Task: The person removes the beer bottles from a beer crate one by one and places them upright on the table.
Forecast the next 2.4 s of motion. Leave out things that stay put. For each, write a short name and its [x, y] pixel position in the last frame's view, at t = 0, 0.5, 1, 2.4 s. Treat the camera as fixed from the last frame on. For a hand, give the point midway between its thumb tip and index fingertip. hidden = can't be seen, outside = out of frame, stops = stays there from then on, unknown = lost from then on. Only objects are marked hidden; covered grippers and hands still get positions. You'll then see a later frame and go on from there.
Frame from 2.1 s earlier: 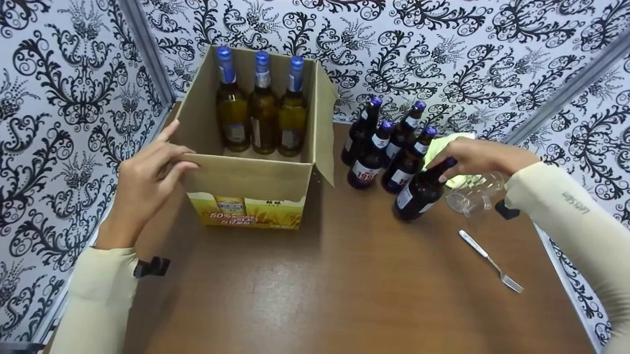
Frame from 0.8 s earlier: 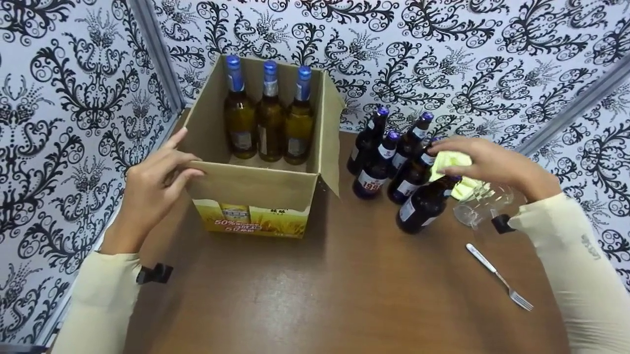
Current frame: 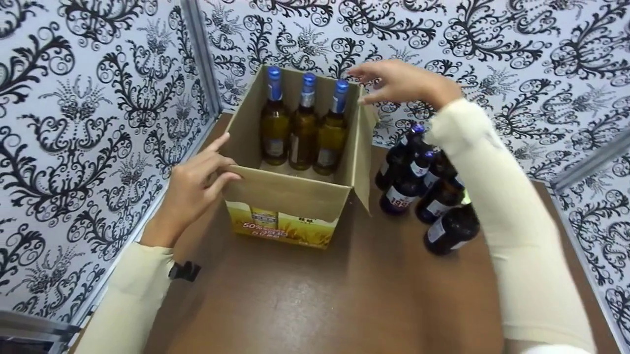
golden beer bottle with blue cap: [332, 136] [332, 136] [330, 133] [339, 111]
right hand: [355, 91] [336, 92] [336, 108] [352, 67]

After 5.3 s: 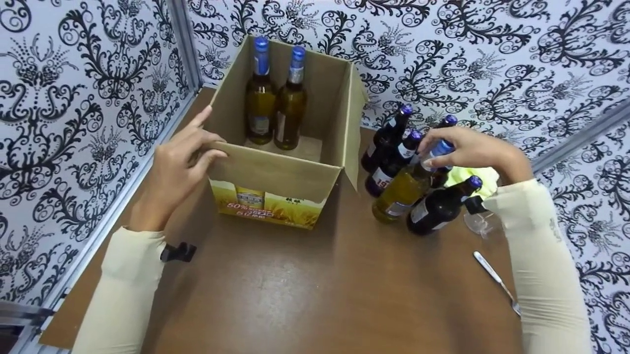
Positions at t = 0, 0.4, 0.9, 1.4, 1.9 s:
golden beer bottle with blue cap: [406, 189] [381, 186] stops
right hand: [424, 161] [392, 125] [327, 75] [300, 61] [293, 79]

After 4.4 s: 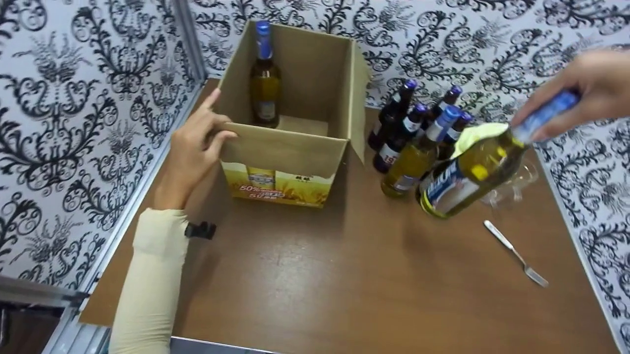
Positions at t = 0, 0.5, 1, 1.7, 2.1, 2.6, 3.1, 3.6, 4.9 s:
golden beer bottle with blue cap: [481, 167] [483, 205] [476, 209] stops
right hand: [532, 132] [519, 192] [508, 197] [494, 178] [445, 123] [338, 31] [273, 31] [260, 51] unknown

